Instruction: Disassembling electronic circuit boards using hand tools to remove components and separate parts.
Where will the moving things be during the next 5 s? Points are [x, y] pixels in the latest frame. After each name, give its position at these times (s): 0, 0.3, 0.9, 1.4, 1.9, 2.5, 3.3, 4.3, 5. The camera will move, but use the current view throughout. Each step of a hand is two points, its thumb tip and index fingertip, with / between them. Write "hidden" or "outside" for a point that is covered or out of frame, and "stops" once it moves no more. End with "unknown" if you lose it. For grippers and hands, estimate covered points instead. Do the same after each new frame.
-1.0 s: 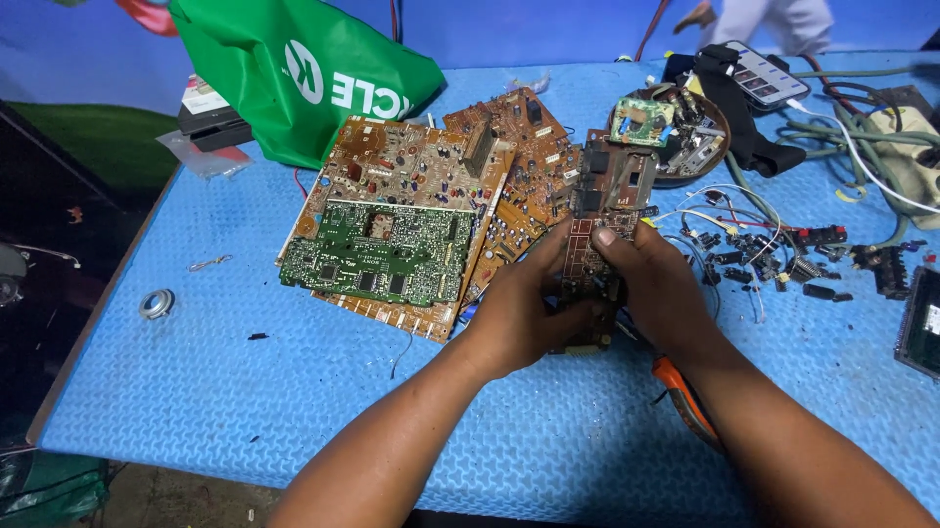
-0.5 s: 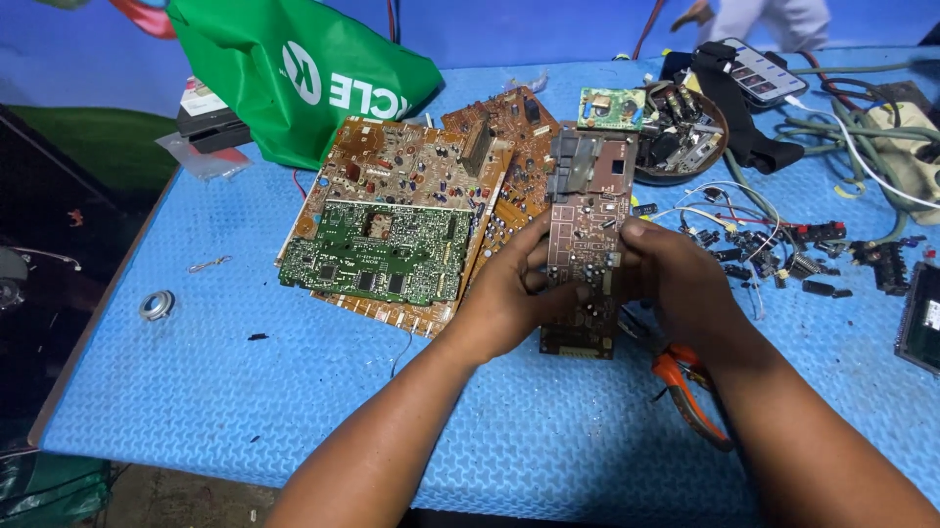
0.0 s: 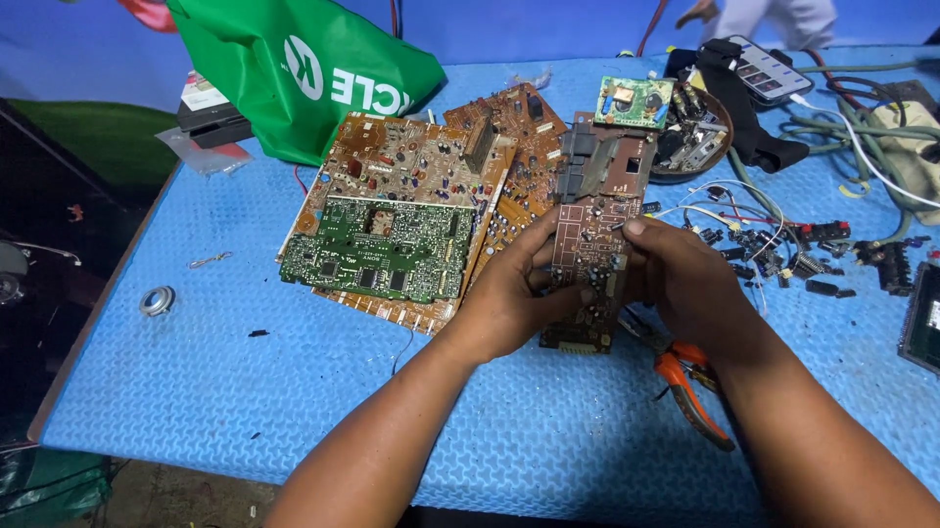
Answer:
long brown circuit board with green underside and small green daughterboard: [599, 227] [601, 228] [604, 216] [604, 217] [606, 215] [614, 203] [620, 194] [636, 193] [623, 188]
left hand: [595, 296]/[577, 199] [593, 299]/[578, 204] [548, 262]/[571, 205] [563, 240]/[572, 210] [544, 240]/[569, 213] [539, 243]/[560, 212] [545, 250]/[567, 212] [545, 261]/[566, 213] [559, 248]/[577, 210]
right hand: [623, 222]/[604, 258] [614, 231]/[603, 261] [626, 237]/[589, 213] [595, 255]/[582, 216] [606, 245]/[589, 214] [609, 254]/[593, 221] [614, 251]/[618, 244] [621, 264]/[609, 222] [613, 255]/[602, 217]

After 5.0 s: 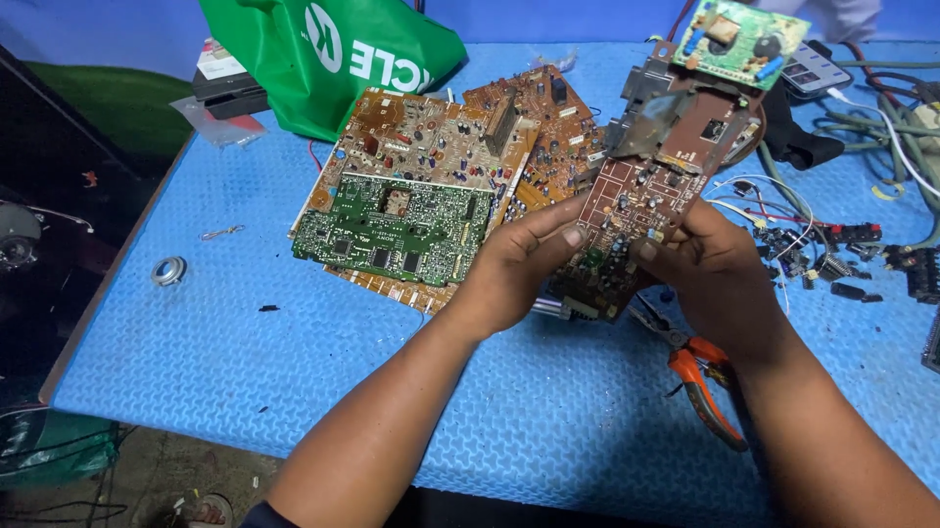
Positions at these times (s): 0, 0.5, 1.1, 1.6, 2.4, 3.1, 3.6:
long brown circuit board with green underside and small green daughterboard: [655, 176] [675, 178] [686, 217] [683, 206] [565, 198] [589, 200] [550, 201]
left hand: [584, 236]/[605, 198] [579, 243]/[592, 190] [581, 230]/[565, 209] [583, 236]/[576, 209] [577, 239]/[606, 217] [556, 227]/[628, 235] [509, 190]/[591, 210]
right hand: [640, 246]/[629, 206] [636, 254]/[631, 222] [639, 266]/[649, 236] [628, 278]/[643, 214] [606, 285]/[627, 179] [595, 328]/[615, 177] outside

